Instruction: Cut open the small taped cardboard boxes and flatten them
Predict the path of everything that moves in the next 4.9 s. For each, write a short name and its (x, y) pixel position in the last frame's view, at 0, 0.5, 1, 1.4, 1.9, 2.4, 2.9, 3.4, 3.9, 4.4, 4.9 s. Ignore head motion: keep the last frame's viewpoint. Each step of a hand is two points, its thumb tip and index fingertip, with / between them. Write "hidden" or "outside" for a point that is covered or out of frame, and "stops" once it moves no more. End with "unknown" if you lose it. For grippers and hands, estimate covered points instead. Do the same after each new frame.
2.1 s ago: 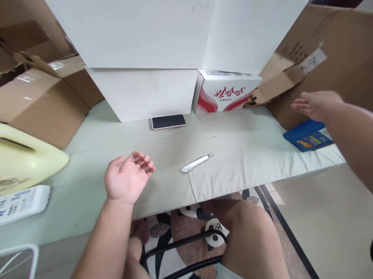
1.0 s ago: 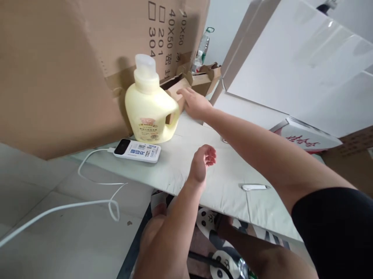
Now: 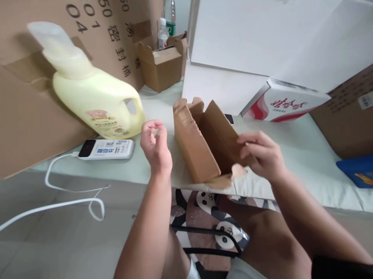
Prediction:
small brown cardboard box: (205, 146) (228, 178) (227, 180) (220, 178) (202, 172) (219, 122) (224, 141) (224, 139) (228, 139) stops
white utility knife: (243, 160) (243, 160) (243, 160) (243, 160) (243, 160) (243, 160) (243, 160) (246, 158) (303, 139) (293, 155) (300, 172)
left hand: (160, 128)/(162, 129) (206, 136)/(200, 140) (222, 141)/(215, 118) (212, 143)/(213, 128) (191, 142)/(197, 137) unknown
right hand: (243, 150)/(241, 160) (308, 203)/(268, 193) (274, 222)/(265, 201) (258, 216)/(251, 187) (248, 174)/(232, 169) (253, 183)/(241, 161) (242, 177)/(242, 154) (247, 162)/(238, 156) (295, 140)/(301, 132) (274, 145)/(278, 154) (266, 158)/(279, 167)

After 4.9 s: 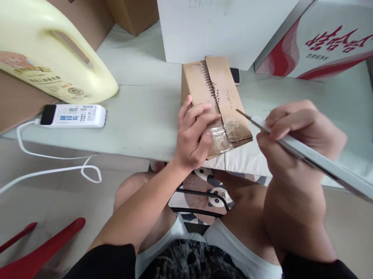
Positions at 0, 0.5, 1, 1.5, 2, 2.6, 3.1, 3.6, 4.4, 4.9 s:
small brown cardboard box: (216, 105) (213, 102) (214, 103) (215, 102) (216, 105) (217, 104) (218, 105) (219, 103) (220, 103) (194, 86)
white utility knife: (309, 157) (296, 181) (243, 195) (235, 190) (235, 195) (237, 202) (239, 200) (242, 195) (243, 142) (243, 127)
left hand: (212, 133)/(223, 119) (209, 132)/(221, 118) (209, 131)/(220, 119) (209, 131)/(222, 118) (210, 131)/(222, 119) (211, 131)/(223, 118) (211, 131)/(223, 117) (212, 131)/(223, 118) (210, 131)/(223, 118) (167, 100)/(175, 90)
right hand: (257, 131)/(274, 146) (242, 147)/(246, 161) (224, 152)/(221, 165) (223, 151)/(221, 164) (223, 158)/(221, 170) (227, 164)/(224, 177) (231, 166)/(225, 179) (231, 166)/(227, 180) unknown

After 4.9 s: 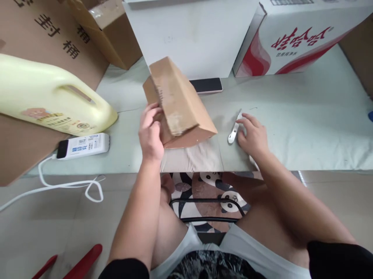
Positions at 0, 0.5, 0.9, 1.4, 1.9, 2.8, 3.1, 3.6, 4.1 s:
small brown cardboard box: (178, 105) (197, 107) (213, 109) (216, 114) (191, 137) (191, 101) (238, 97) outside (347, 38)
left hand: (157, 121)/(164, 111) (194, 138)/(185, 119) (198, 140)/(187, 126) (169, 126)/(176, 130) unknown
right hand: (241, 131)/(234, 124) (219, 140)/(220, 116) (228, 135)/(233, 121) (264, 118)/(250, 125) (246, 138)/(235, 143) (253, 129)/(241, 129) (275, 136)/(265, 134) outside (331, 87)/(328, 85)

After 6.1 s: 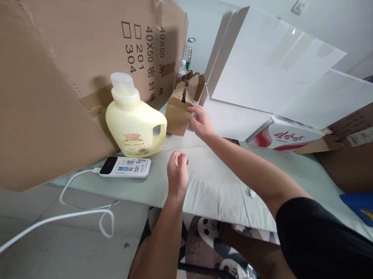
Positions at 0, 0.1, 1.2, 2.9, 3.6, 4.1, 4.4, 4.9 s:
small brown cardboard box: (180, 111) (188, 124) (215, 194) (235, 171) (228, 173) stops
white utility knife: (252, 191) (252, 191) (252, 191) (252, 191) (259, 180) (321, 197) (330, 215) (312, 218)
left hand: (186, 154)/(186, 160) (181, 153)/(182, 158) (223, 147)/(216, 145) unknown
right hand: (192, 118)/(184, 109) (210, 130)/(202, 125) (298, 226)/(291, 223) (274, 204)/(267, 186) (259, 183)/(257, 181) (303, 179)/(297, 182) (315, 197)/(306, 193) (292, 200)/(285, 197)

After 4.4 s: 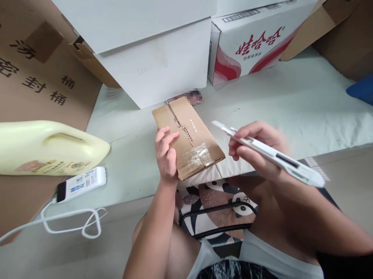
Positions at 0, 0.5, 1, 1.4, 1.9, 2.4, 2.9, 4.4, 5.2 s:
white utility knife: (271, 154) (252, 165) (247, 169) (245, 172) (249, 169) (262, 173) (255, 179) (248, 177) (270, 186)
right hand: (237, 147)/(237, 141) (218, 159)/(214, 157) (215, 157)/(211, 158) (216, 160)/(213, 162) (216, 159)/(216, 163) (226, 159)/(223, 163) (220, 163)/(220, 168) (218, 165)/(216, 166) (229, 170)/(228, 178)

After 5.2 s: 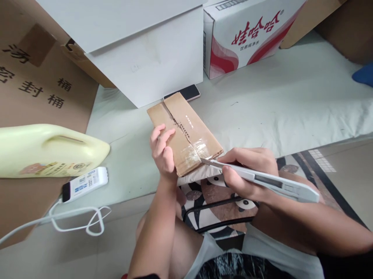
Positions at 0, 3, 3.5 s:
small brown cardboard box: (184, 133) (199, 168) (188, 138)
white utility knife: (263, 180) (229, 123) (253, 131)
left hand: (166, 147)/(175, 132) (149, 147)/(162, 147) (142, 145)/(155, 139)
right hand: (223, 165)/(222, 174) (239, 115)/(234, 116) (215, 137)/(220, 114)

